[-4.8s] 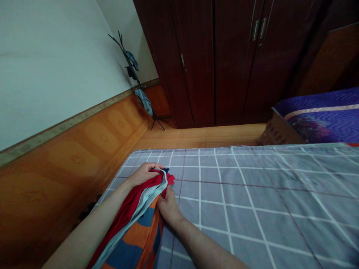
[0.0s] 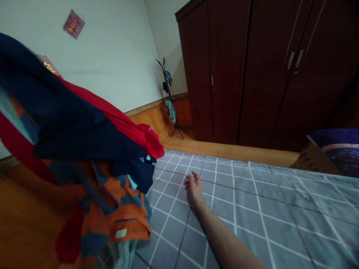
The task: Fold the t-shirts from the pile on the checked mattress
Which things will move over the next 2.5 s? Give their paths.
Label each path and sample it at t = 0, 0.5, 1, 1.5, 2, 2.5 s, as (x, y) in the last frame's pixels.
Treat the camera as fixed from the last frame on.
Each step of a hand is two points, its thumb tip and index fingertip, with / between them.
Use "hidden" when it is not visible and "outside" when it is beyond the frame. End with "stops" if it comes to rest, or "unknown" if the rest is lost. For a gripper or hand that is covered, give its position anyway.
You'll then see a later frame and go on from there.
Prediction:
pile of colorful t-shirts: hidden hidden (152, 200) (147, 184) (148, 201) (157, 202)

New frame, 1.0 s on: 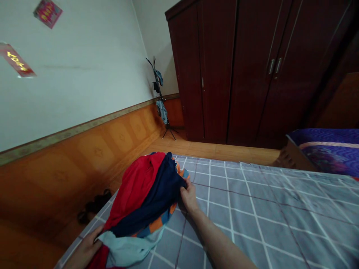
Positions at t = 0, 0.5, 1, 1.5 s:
pile of colorful t-shirts: (143, 209) (137, 192) (139, 211) (149, 211)
left hand: (105, 232)/(110, 223) (112, 186)/(112, 182) (104, 231)/(112, 219) unknown

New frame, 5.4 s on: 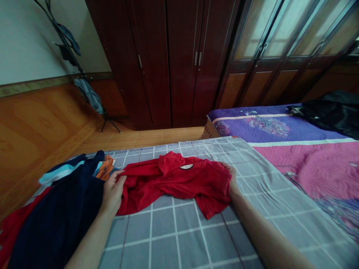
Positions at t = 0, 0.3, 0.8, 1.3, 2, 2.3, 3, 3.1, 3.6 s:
red t-shirt with cartoon eyes: (175, 182) (177, 182) (157, 189) (156, 184) (155, 183) (154, 184) (153, 180) (146, 180) (141, 184)
left hand: (127, 174)/(126, 173) (135, 182)/(135, 177) (170, 200)/(166, 188) (149, 183)/(152, 179) (158, 191)/(159, 187) (147, 179)/(151, 185) (139, 178)/(143, 175) (132, 174)/(141, 173) (125, 177)/(136, 173)
right hand: (217, 167)/(214, 166) (212, 169)/(209, 167) (179, 202)/(175, 186) (197, 178)/(193, 172) (194, 176)/(193, 178) (193, 178)/(193, 176) (180, 195)/(179, 179) (180, 194)/(179, 177) (171, 187)/(170, 177)

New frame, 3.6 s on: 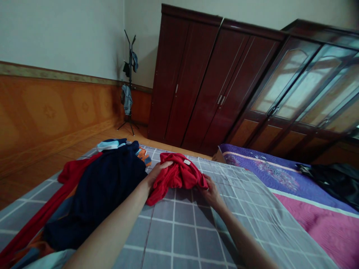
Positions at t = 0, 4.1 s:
red t-shirt with cartoon eyes: (177, 174) (191, 202)
left hand: (174, 162)/(176, 164) (155, 182)/(154, 185)

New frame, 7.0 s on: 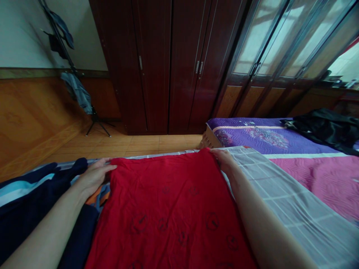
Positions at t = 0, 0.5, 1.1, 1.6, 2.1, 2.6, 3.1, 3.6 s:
left hand: (121, 167)/(119, 161) (113, 169)/(116, 162) (117, 163)/(113, 163) (112, 164)/(111, 170) (115, 164)/(113, 169) (116, 166)/(110, 172) (144, 176)/(146, 166) (138, 183)/(136, 166)
right hand: (207, 149)/(206, 151) (209, 145)/(210, 148) (211, 149)/(212, 150) (212, 152)/(214, 153) (212, 152)/(213, 153) (212, 154)/(214, 158) (188, 157)/(190, 148) (198, 154)/(205, 145)

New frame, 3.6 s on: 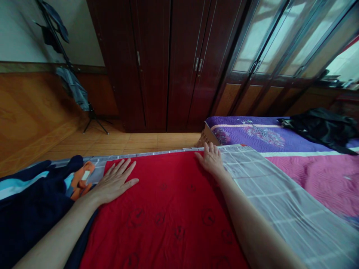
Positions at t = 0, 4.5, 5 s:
left hand: (135, 181)/(134, 164) (239, 187)/(228, 168) (126, 212)/(121, 190)
right hand: (195, 152)/(203, 143) outside (205, 239)/(198, 208)

